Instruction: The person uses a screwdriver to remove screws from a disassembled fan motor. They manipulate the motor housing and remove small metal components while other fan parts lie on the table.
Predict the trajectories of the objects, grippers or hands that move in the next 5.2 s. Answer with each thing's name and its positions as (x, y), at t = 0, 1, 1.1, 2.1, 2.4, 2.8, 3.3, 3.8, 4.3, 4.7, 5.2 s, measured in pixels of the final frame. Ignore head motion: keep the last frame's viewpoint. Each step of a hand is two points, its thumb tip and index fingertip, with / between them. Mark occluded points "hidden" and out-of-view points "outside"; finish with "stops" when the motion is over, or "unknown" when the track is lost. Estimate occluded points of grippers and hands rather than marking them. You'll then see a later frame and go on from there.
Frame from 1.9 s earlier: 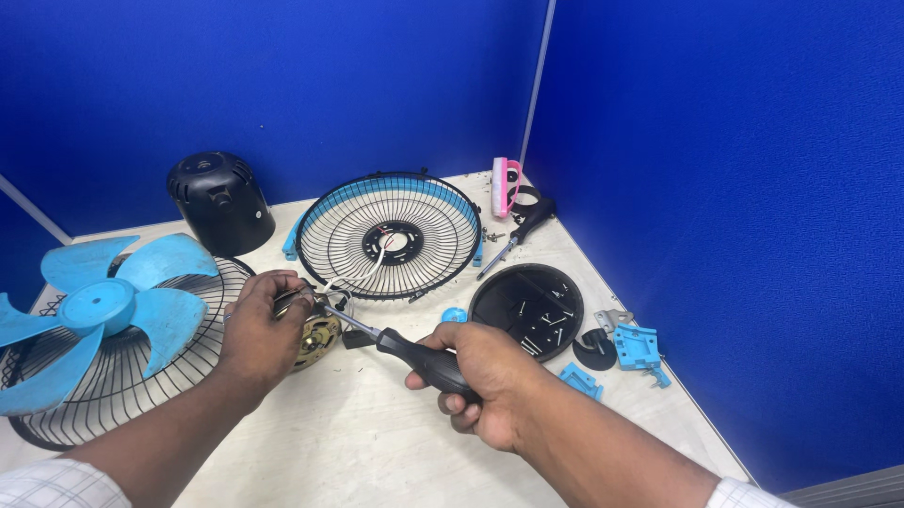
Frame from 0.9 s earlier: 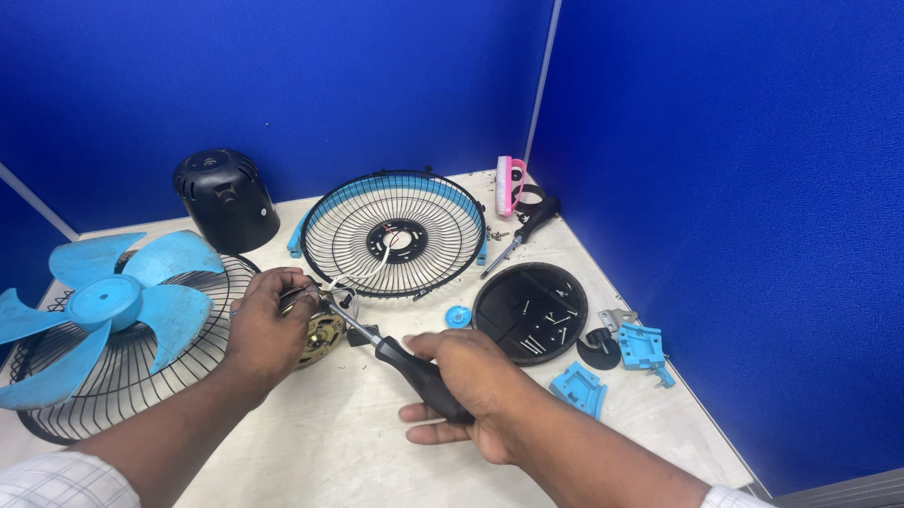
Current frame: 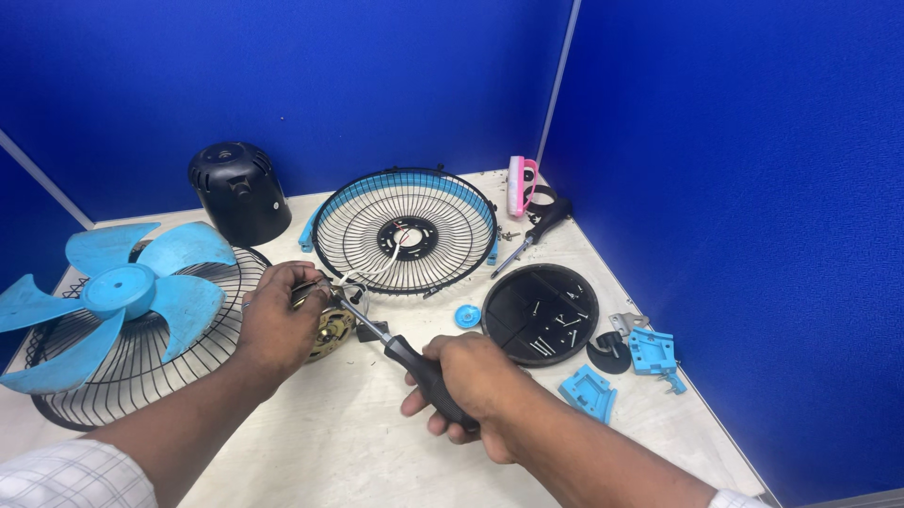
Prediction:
large black-handled screwdriver: (404, 354) (415, 354) (419, 348) (415, 365) (415, 363) (445, 379) (418, 355) (456, 410) stops
brass-coloured fan motor with wires: (323, 323) (326, 324) (327, 323) (331, 327) (330, 325) (328, 325) (338, 338) (345, 349) (345, 351) (348, 355) (346, 362)
left hand: (325, 290)/(318, 286) (325, 294)/(318, 287) (326, 292)/(318, 286) (334, 295)/(327, 292) (329, 295)/(324, 290) (332, 296)/(325, 291) (343, 313)/(329, 304) (347, 324)/(337, 310) (348, 320)/(341, 315) (345, 327)/(339, 312) (349, 322)/(337, 323)
right hand: (432, 354)/(412, 383) (429, 349)/(422, 357) (421, 358)/(418, 348) (457, 356)/(447, 380) (427, 372)/(436, 370) (451, 382)/(456, 398) (411, 367)/(429, 346) (363, 321)/(367, 327) stops

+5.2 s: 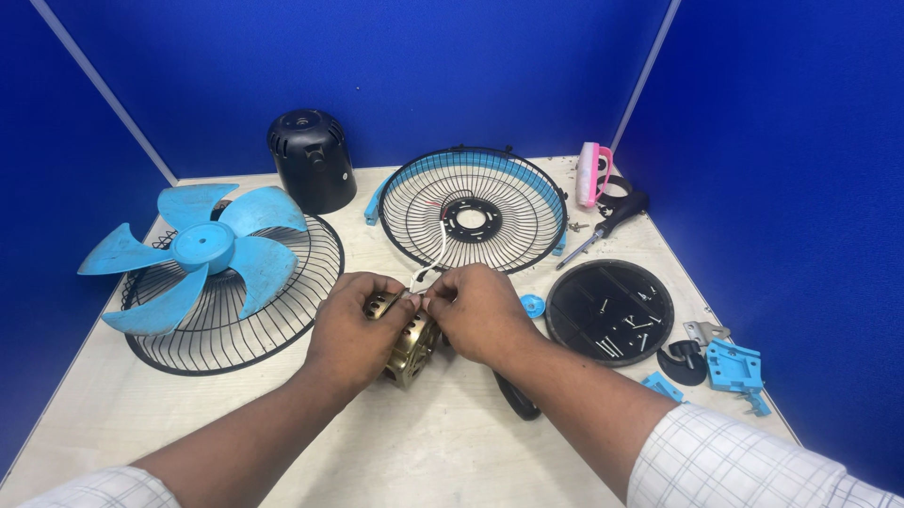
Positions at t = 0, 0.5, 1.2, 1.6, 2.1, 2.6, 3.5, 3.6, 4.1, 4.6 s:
left hand: (413, 300)/(399, 300) (412, 298)/(402, 300) (410, 296)/(400, 300) (410, 299)/(400, 295) (409, 299)/(399, 297) (411, 300)/(401, 298) (413, 301)/(401, 300) (413, 301)/(401, 300) (413, 303)/(401, 300) (393, 296)/(405, 304)

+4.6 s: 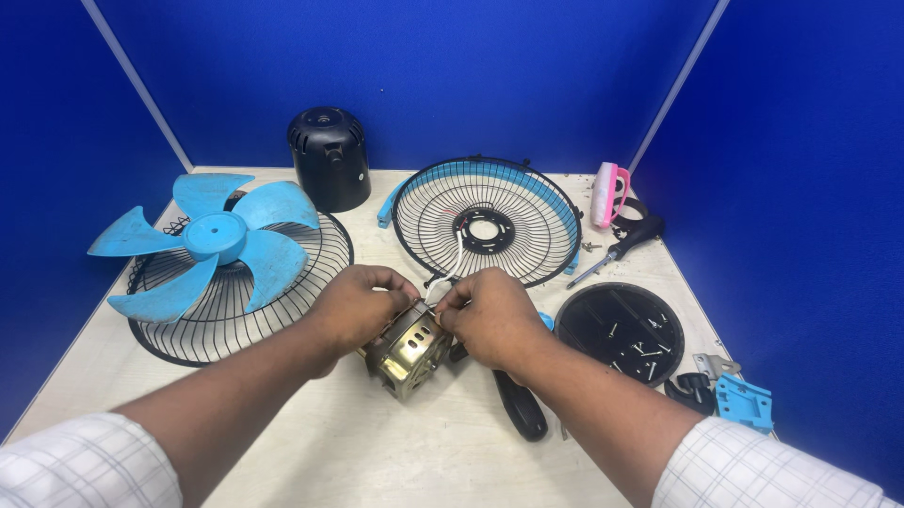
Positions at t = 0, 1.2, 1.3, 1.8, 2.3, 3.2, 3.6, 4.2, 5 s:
long metal motor bolt: hidden hidden hidden hidden hidden hidden hidden (468, 291) (442, 266)
left hand: (407, 297)/(417, 306) (408, 293)/(414, 290) (414, 285)/(413, 296) (413, 288)/(416, 296) (410, 279)/(411, 295) (412, 286)/(412, 295) (396, 284)/(411, 300) (384, 265)/(388, 270) (401, 252)/(400, 248)
right hand: (445, 320)/(443, 324) (440, 314)/(438, 317) (440, 314)/(438, 319) (441, 315)/(439, 319) (442, 311)/(440, 319) (440, 317)/(440, 316) (440, 319)/(438, 319) (473, 309)/(475, 319) (455, 276)/(456, 278)

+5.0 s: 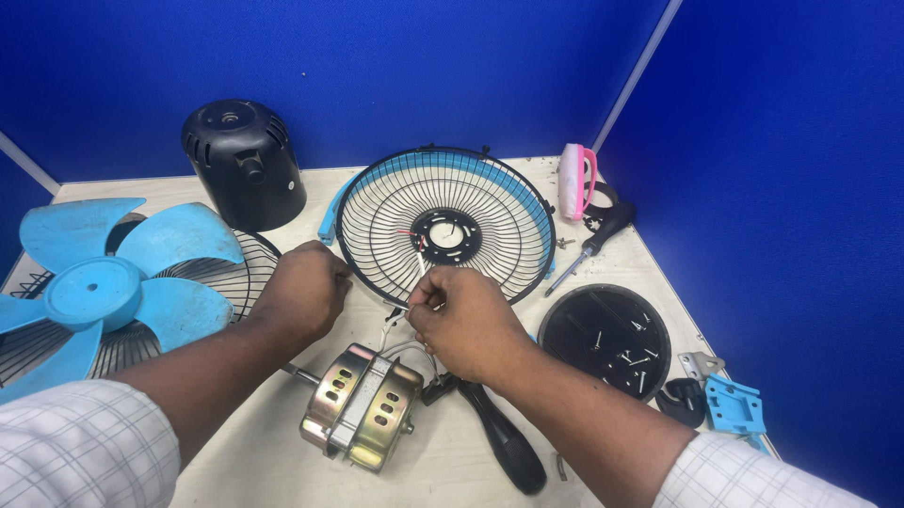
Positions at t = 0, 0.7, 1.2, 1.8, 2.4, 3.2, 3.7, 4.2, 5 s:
long metal motor bolt: (397, 303) (413, 314) (414, 313) (435, 329) (436, 335) (434, 346) (452, 357) (472, 341) hidden
bent metal wire clip: hidden hidden hidden hidden hidden (444, 358) (457, 365) (487, 341) (553, 351)
left hand: (346, 282)/(345, 275) (323, 278)/(320, 262) (389, 288)/(387, 276) (411, 314)/(410, 297) (413, 325)/(410, 311) (403, 344)/(403, 331) (433, 363)/(423, 334) (469, 376)/(461, 350) (542, 345)/(524, 369)
right hand: (414, 314)/(416, 315) (429, 325)/(427, 317) (438, 317)/(425, 311) (453, 333)/(443, 332) (455, 343)/(445, 337) (451, 352)/(441, 344) (460, 350)/(458, 382) (495, 329)/(480, 364) (563, 333)/(552, 374)

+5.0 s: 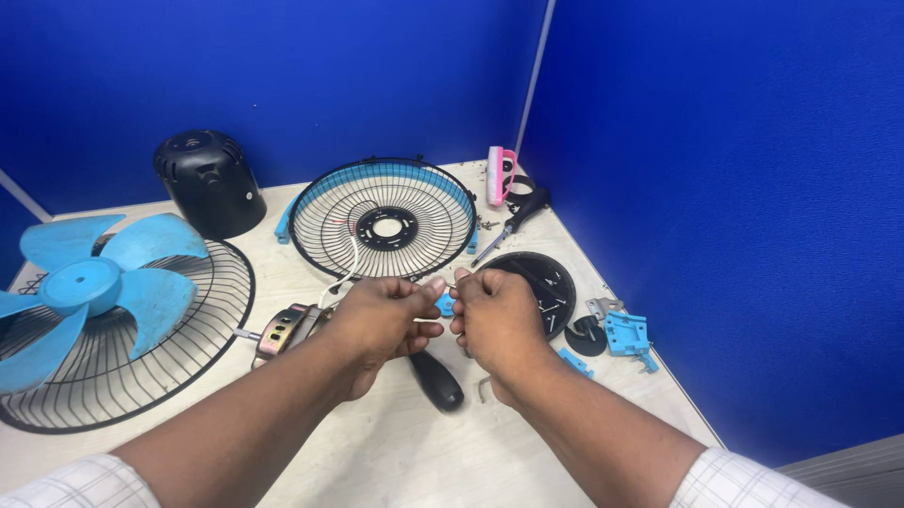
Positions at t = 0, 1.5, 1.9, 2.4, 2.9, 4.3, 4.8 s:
large black-handled screwdriver: (427, 370) (427, 370) (427, 370) (398, 362) (406, 330) (379, 349) (380, 352)
brass-coloured fan motor with wires: (292, 336) (292, 336) (334, 357) (306, 353) (295, 337) (302, 324) (302, 323)
bent metal wire clip: (452, 286) (477, 349) (461, 359) hidden hidden hidden hidden
left hand: (442, 283)/(434, 307) (430, 314)/(428, 310) (335, 312)/(328, 278) (349, 383)/(267, 312) (318, 333)/(254, 276) (318, 318)/(300, 278) (321, 313)/(293, 273)
right hand: (459, 271)/(452, 305) (505, 353)/(497, 353) (477, 388)/(479, 364) (418, 389)/(439, 378) (461, 337)/(450, 353) (414, 398)/(418, 353) (423, 410)/(413, 362)

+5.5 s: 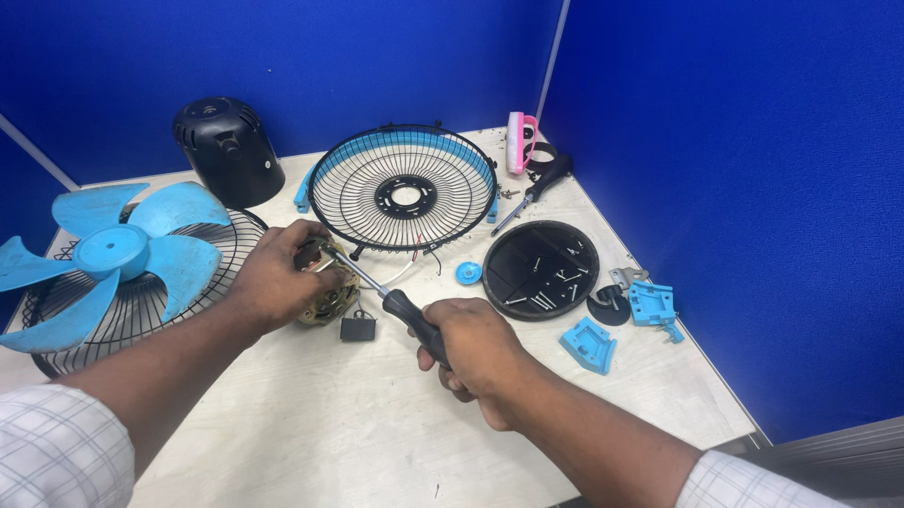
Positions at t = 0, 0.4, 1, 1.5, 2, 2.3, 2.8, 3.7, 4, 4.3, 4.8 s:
large black-handled screwdriver: (403, 308) (403, 301) (418, 289) (414, 291) (416, 290) (410, 291) (415, 279) (409, 289) (407, 291) (405, 295) (396, 276)
brass-coloured fan motor with wires: (326, 285) (330, 284) (332, 286) (329, 284) (330, 286) (329, 281) (327, 275) (324, 279) (323, 275) (318, 277) (310, 272)
left hand: (345, 278)/(321, 240) (349, 279)/(325, 237) (347, 280)/(321, 242) (347, 276)/(318, 240) (344, 281)/(309, 239) (343, 277)/(300, 235) (342, 270)/(301, 231) (341, 277)/(296, 239) (341, 276)/(299, 237) (338, 276)/(302, 239) (331, 267)/(296, 235)
right hand: (434, 316)/(415, 337) (423, 312)/(422, 332) (486, 282)/(463, 288) (432, 290)/(444, 294) (440, 289)/(444, 293) (452, 290)/(444, 310) (437, 282)/(443, 290) (444, 285)/(443, 309) (456, 294)/(440, 310) (456, 296)/(439, 308) (433, 275)/(419, 293)

